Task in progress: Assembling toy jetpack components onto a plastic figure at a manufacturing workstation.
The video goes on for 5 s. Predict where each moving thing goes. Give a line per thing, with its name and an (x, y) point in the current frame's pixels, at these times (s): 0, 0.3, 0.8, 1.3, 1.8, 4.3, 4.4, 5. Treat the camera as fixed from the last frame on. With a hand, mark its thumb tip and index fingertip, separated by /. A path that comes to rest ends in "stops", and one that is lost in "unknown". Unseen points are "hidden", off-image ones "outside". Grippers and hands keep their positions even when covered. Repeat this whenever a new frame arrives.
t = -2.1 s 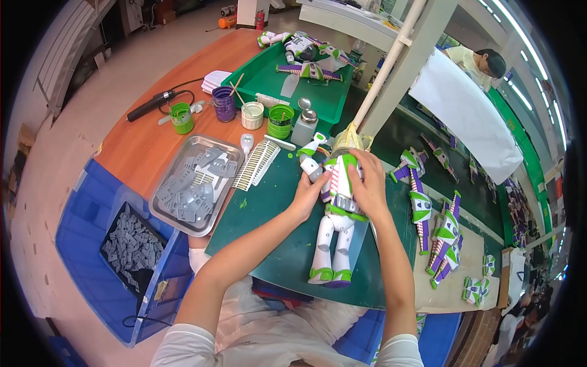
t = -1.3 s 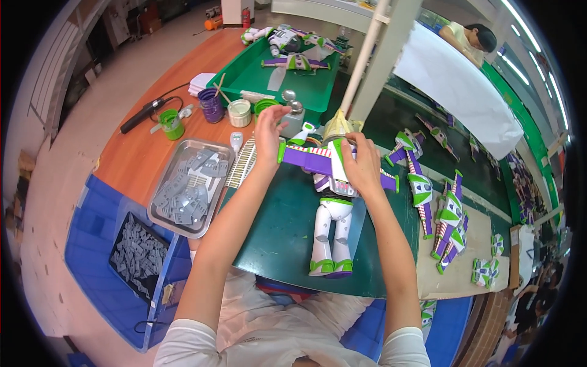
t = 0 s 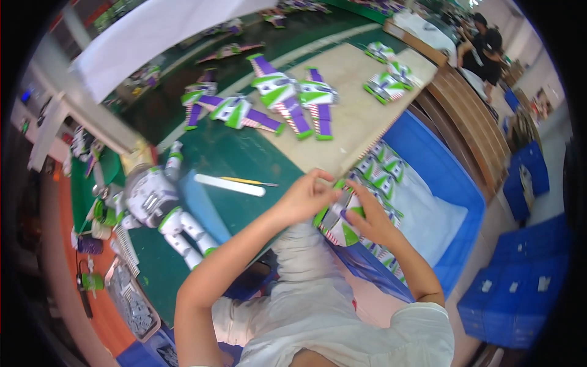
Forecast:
white and green toy jetpack with purple wings: (339, 216) (407, 203) (399, 203) hidden hidden hidden hidden hidden
white and green toy jetpack with purple wings: (275, 89) (279, 88) (277, 92) (229, 180) (145, 220) (155, 188) (153, 192) (152, 194)
left hand: (340, 198)/(331, 181) (305, 121)/(286, 126) (279, 129)/(279, 126) (166, 214)/(180, 225) (106, 246)/(123, 225) (120, 203)/(118, 190) (132, 204)/(125, 192) (158, 207)/(133, 211)
right hand: (344, 220)/(344, 189) (419, 199)/(421, 203) (410, 194)/(421, 200) (264, 113)/(261, 127) (128, 231)/(129, 213) (136, 172)/(137, 160) (136, 170)/(137, 160) (166, 166)/(159, 159)

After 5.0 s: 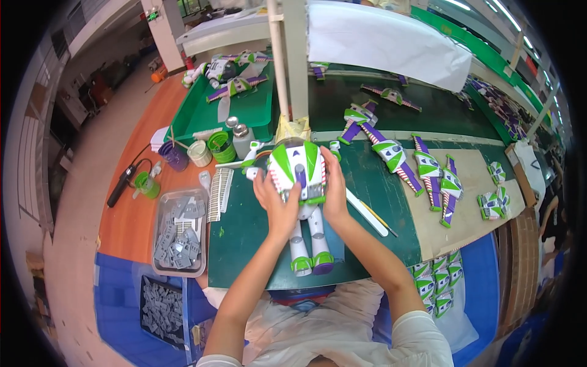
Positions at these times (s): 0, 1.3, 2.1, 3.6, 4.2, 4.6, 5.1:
white and green toy jetpack with purple wings: (297, 172) (446, 288) hidden hidden hidden hidden hidden
white and green toy jetpack with purple wings: (390, 154) (388, 151) (367, 207) (303, 207) (303, 216) (290, 214) (291, 221)
long white nail file: (367, 213) (367, 213) (367, 213) (367, 213) (357, 194) (350, 182) (363, 186)
left hand: (297, 187)/(268, 170) (401, 169)/(400, 175) (316, 240)/(322, 224) (300, 222)/(293, 201) (299, 231)/(288, 207) (289, 229)/(278, 206) (292, 235)/(285, 211)
right hand: (340, 163)/(328, 150) (458, 291)/(456, 301) (409, 159)/(406, 155) (310, 215)/(318, 187) (353, 180)/(350, 178) (346, 193)/(343, 175) (331, 210)/(316, 202)

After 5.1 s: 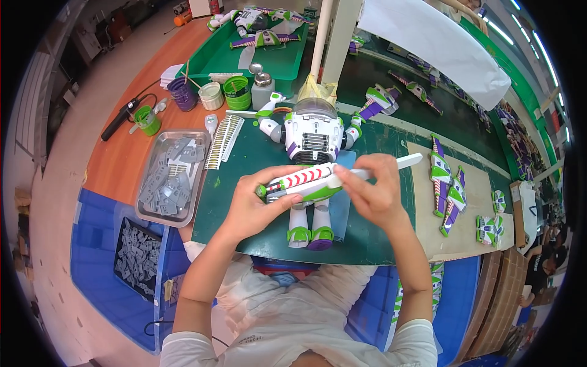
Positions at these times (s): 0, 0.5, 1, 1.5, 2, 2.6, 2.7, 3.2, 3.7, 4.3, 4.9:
white and green toy jetpack with purple wings: (305, 183) (300, 183) (301, 174) (308, 136) (313, 129) (319, 130) (322, 129) (317, 131) (398, 251) (389, 332) hidden
white and green toy jetpack with purple wings: (439, 169) (439, 169) (439, 169) (439, 169) (439, 169) (439, 169) (439, 169) (439, 169) (439, 169) (441, 165) (418, 208)
long white nail file: (383, 167) (375, 178) (395, 171) (389, 176) stops
left hand: (301, 200)/(299, 171) (300, 201)/(297, 172) (297, 189)/(292, 163) (277, 142)/(278, 139) (291, 133)/(289, 127) (306, 129)/(308, 116) (306, 129)/(308, 116) (304, 138)/(284, 121) (390, 257)/(410, 221) (436, 184)/(431, 183) (372, 204)/(372, 201)
right hand: (348, 183)/(337, 169) (343, 185)/(334, 166) (358, 173)/(362, 149) (310, 124)/(318, 103) (313, 105)/(320, 94) (339, 100)/(341, 89) (346, 99)/(348, 87) (353, 133)/(345, 119) (383, 266)/(393, 244) (392, 326)/(398, 342) (459, 203)/(455, 197)

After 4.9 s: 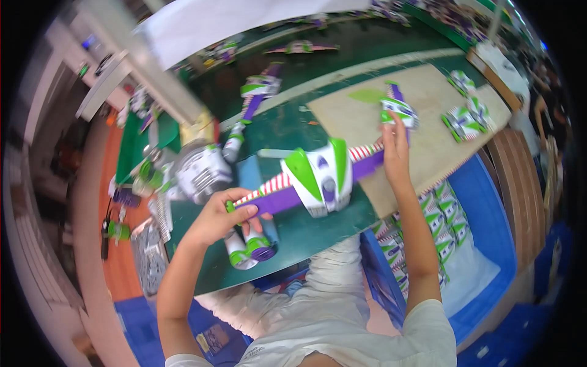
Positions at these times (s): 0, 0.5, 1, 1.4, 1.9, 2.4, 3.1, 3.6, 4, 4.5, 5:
white and green toy jetpack with purple wings: (320, 176) (215, 216) (184, 184) (189, 221) (189, 211) (190, 215) (195, 232) (191, 238) (194, 238) (192, 239) (191, 242)
long white nail file: (280, 154) (280, 154) (280, 154) (280, 154) (280, 154) (294, 157) (236, 185) (253, 182) (260, 179) (267, 186) (277, 186)
left hand: (256, 208)/(264, 202) (157, 214)/(169, 234) (154, 225)/(172, 197) unknown
right hand: (386, 129)/(382, 124) (227, 222)/(209, 195) (180, 189)/(186, 163) (201, 235)/(186, 205) (190, 208)/(190, 183) (276, 141)/(279, 135) (226, 209)/(195, 212) (232, 204)/(201, 213) (236, 208)/(207, 216) (236, 212)/(205, 218) (242, 213)/(211, 219)

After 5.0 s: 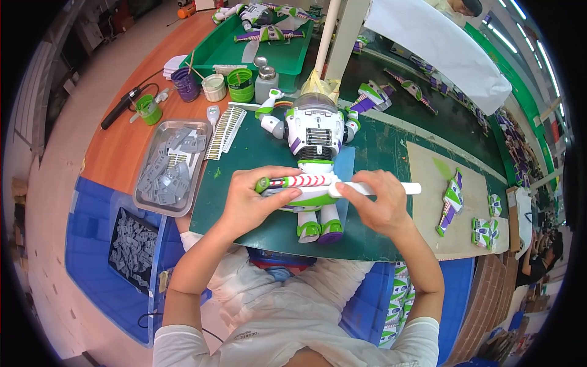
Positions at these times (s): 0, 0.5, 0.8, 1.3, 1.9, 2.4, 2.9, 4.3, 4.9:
white and green toy jetpack with purple wings: (305, 190) (306, 191) (320, 151) (312, 126) (320, 125) (318, 123) (325, 123) (412, 321) hidden
white and green toy jetpack with purple wings: (374, 95) (374, 95) (374, 95) (374, 95) (374, 95) (374, 95) (374, 95) (381, 100) (389, 89)
long white nail file: (375, 189) (385, 183) (389, 167) stops
left hand: (299, 194)/(297, 174) (294, 200)/(296, 178) (286, 150)/(299, 141) (272, 129)/(280, 125) (295, 129)/(294, 126) (246, 82)/(257, 81) (313, 122)/(308, 107) (372, 121)/(375, 105) (372, 97)/(369, 93)
right hand: (361, 196)/(342, 184) (371, 191)/(361, 176) (332, 148)/(343, 118) (312, 115)/(310, 95) (316, 108)/(316, 95) (316, 107)/(317, 95) (359, 126)/(357, 111) (409, 320)/(406, 337) (450, 281)/(459, 279)

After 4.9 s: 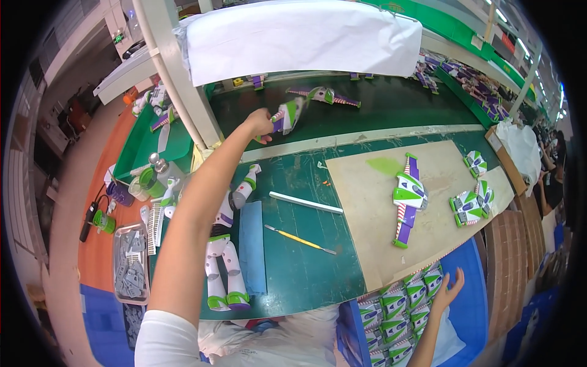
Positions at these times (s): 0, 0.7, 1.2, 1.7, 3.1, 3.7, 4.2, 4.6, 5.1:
white and green toy jetpack with purple wings: (289, 115) (256, 251) (190, 274) (188, 214) (157, 269) (149, 277) (158, 279) (177, 255) (193, 215)
long white nail file: (306, 203) (306, 203) hidden hidden (276, 192) (234, 239) (226, 238) (286, 224) (265, 219)
left hand: (273, 134)/(270, 131) (196, 253)/(192, 260) (162, 239)/(171, 252) (151, 251)/(180, 229) (154, 263)/(167, 252) (168, 272)/(168, 259) (160, 262)/(174, 255) (159, 240)/(178, 236) (195, 218)/(201, 214)
right hand: (450, 277)/(460, 270) (345, 189)/(331, 198) (240, 252)/(236, 217) (214, 200)/(218, 187) (272, 192)/(271, 185) (227, 254)/(195, 254) (222, 254)/(191, 257) (251, 221)/(234, 204) (203, 197)/(199, 177)

